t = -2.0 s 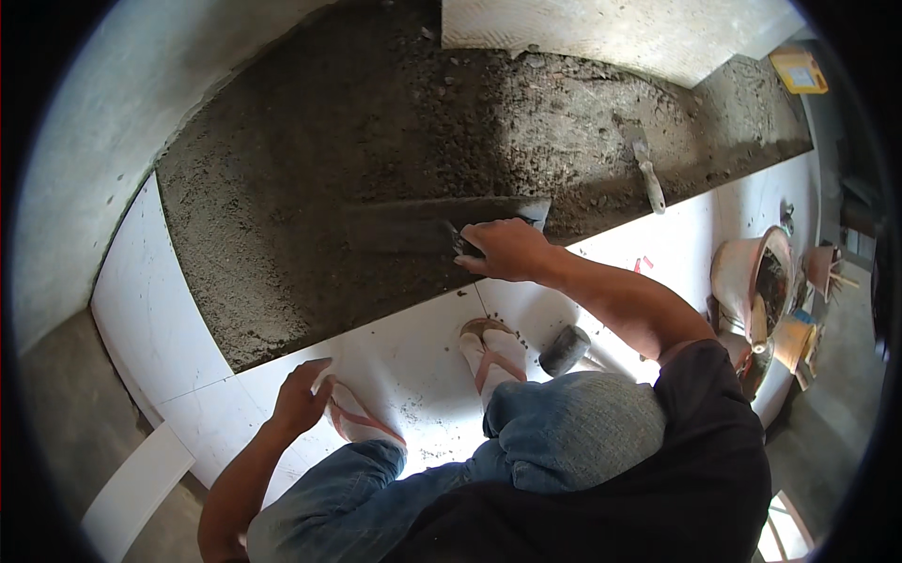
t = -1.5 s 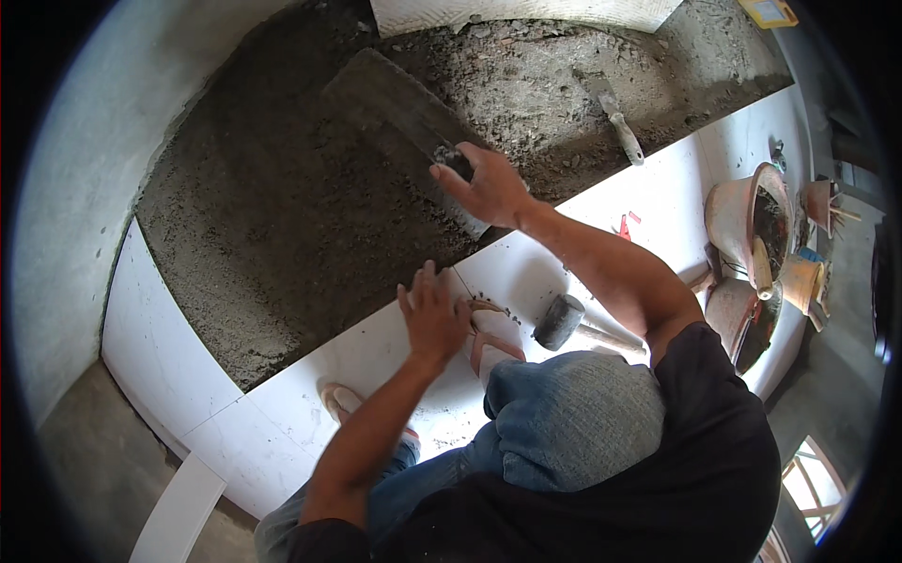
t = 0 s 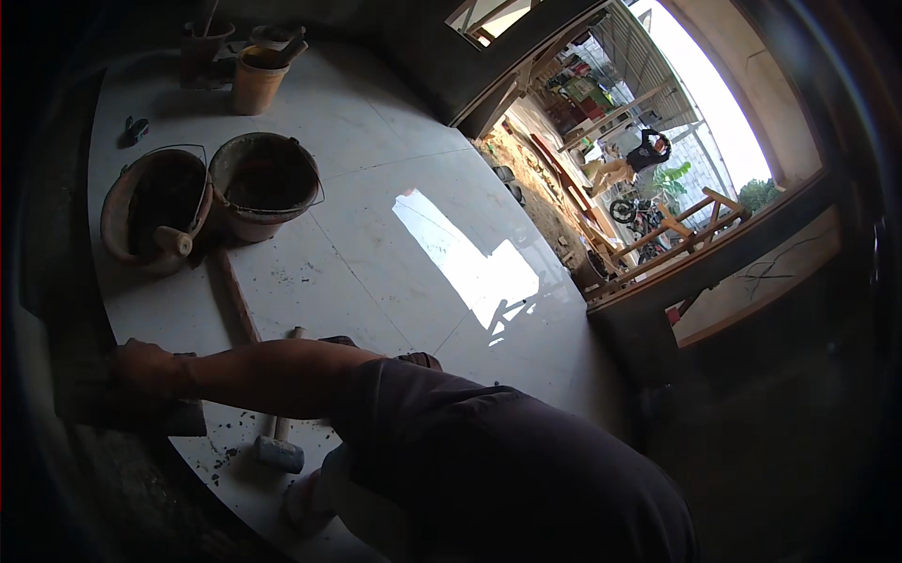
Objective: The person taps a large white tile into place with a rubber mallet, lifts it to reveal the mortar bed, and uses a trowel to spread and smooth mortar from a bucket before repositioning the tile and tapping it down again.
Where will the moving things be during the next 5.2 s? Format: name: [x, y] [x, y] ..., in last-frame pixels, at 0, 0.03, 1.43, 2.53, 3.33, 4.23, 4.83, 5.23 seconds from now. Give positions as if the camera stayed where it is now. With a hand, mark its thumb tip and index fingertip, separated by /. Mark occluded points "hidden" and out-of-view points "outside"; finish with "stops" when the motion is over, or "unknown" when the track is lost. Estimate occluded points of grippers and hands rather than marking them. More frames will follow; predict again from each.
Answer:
large white marble-look tile: hidden hidden hidden [99, 439] outside outside outside outside
rectangular metal trowel: [127, 396] [125, 386] [173, 168] [160, 171] hidden hidden hidden hidden
right hand: [118, 402]/[114, 379] [117, 386]/[118, 365] [178, 149]/[196, 129] unknown

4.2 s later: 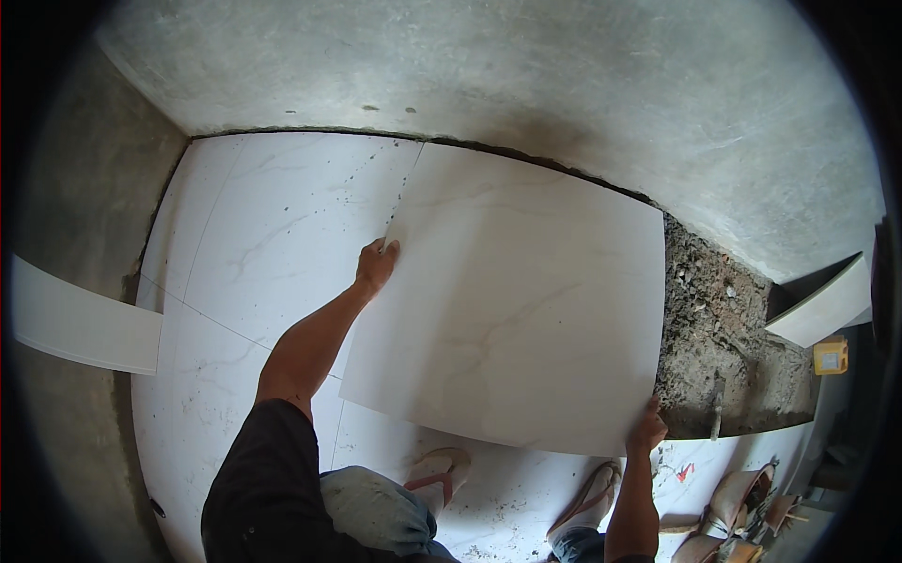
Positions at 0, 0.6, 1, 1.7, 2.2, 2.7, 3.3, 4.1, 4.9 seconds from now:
large white marble-look tile: [519, 296] [516, 290] [509, 298] [509, 296] [504, 309] [507, 305] [510, 315] [507, 332] [500, 322]
left hand: [397, 243]/[395, 243] [404, 240]/[390, 239] [369, 290]/[357, 275] [363, 388]/[349, 362] [375, 408]/[354, 380] [374, 363]/[357, 334] [398, 342]/[376, 310] [379, 322]/[357, 304] [361, 328]/[347, 312]
right hand: [656, 392]/[639, 414] [653, 378]/[638, 401] [642, 375]/[631, 397] [639, 374]/[633, 391] [641, 352]/[646, 367] [625, 358]/[645, 368] [634, 349]/[633, 378] stops

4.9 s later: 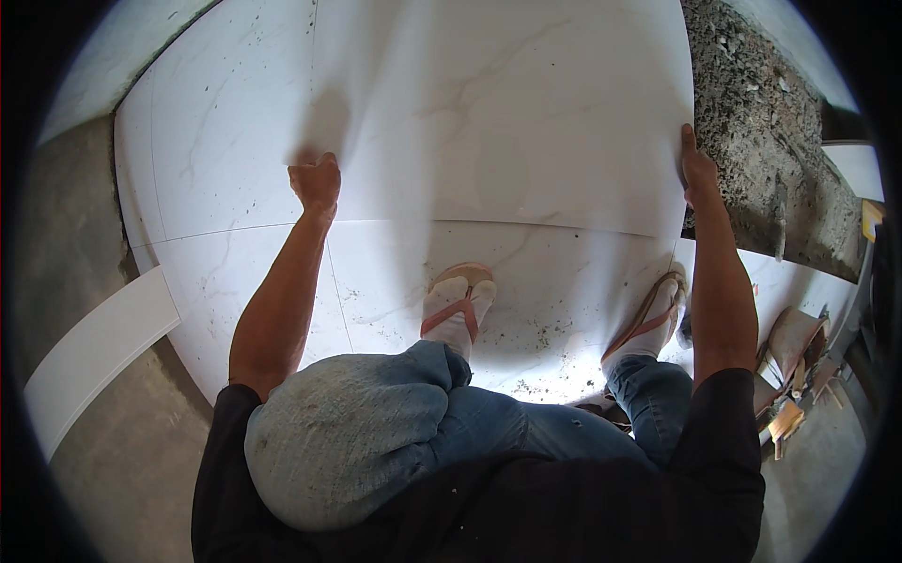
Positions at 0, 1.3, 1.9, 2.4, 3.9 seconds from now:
large white marble-look tile: [500, 99] [511, 81] stops
left hand: [324, 156]/[306, 147] [370, 52]/[335, 30] unknown
right hand: [687, 124]/[684, 155] outside outside unknown

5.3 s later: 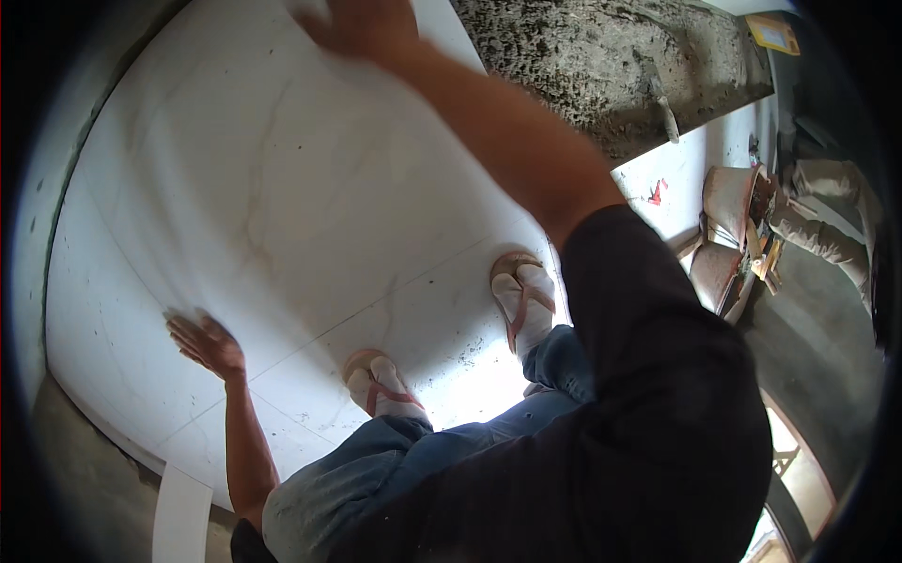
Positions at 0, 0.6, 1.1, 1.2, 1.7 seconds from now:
left hand: [205, 320]/[172, 322] [282, 354]/[244, 363] [263, 373]/[246, 395] [259, 367]/[241, 388] [321, 352]/[278, 345]
right hand: outside [334, 272]/[305, 248] unknown

